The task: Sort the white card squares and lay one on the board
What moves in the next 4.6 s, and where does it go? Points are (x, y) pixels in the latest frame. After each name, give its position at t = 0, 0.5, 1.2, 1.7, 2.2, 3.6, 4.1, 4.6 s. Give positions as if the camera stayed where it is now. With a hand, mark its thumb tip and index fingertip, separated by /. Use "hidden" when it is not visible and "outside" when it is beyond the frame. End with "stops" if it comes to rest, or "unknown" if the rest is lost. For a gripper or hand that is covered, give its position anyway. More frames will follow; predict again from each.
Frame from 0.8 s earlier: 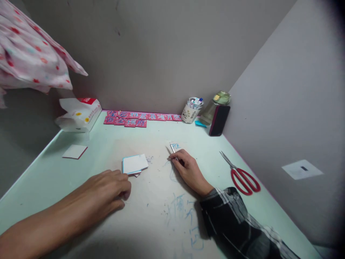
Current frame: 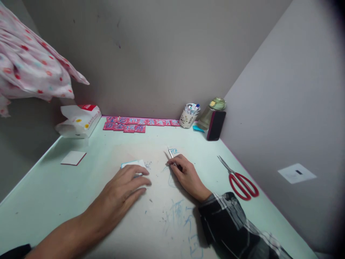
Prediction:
stack of white card squares: (135, 165) (122, 164) (135, 169) (87, 144) (73, 156) (71, 159) stops
left hand: (141, 187)/(148, 186) (124, 168)/(125, 155) (136, 176)/(135, 157) (96, 144)/(90, 135) (84, 154)/(74, 149) (120, 185)/(126, 158) (134, 180)/(138, 158) (130, 176)/(137, 161)

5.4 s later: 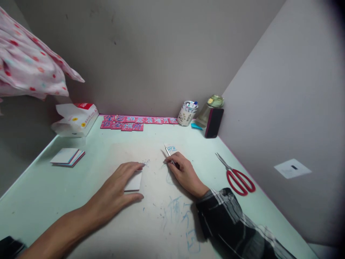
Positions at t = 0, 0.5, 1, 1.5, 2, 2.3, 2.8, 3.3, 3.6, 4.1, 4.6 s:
white card square with red backing: (133, 181) (132, 181) (132, 181) (138, 181) (147, 186) stops
slim silver craft knife: (169, 154) (169, 154) (170, 153) (170, 154) (175, 146) (182, 146) (173, 143) stops
left hand: (139, 190)/(143, 167) (154, 201)/(154, 211) (103, 151)/(101, 143) (135, 187)/(140, 174) (144, 193)/(147, 180) (142, 194)/(147, 180) stops
right hand: (170, 163)/(165, 164) (169, 164)/(165, 164) (170, 163)/(164, 162) (169, 164)/(168, 166) (179, 156)/(173, 150) (185, 152)/(181, 149) (148, 154)/(143, 145) (126, 140)/(126, 138) (126, 151)/(122, 150) unknown

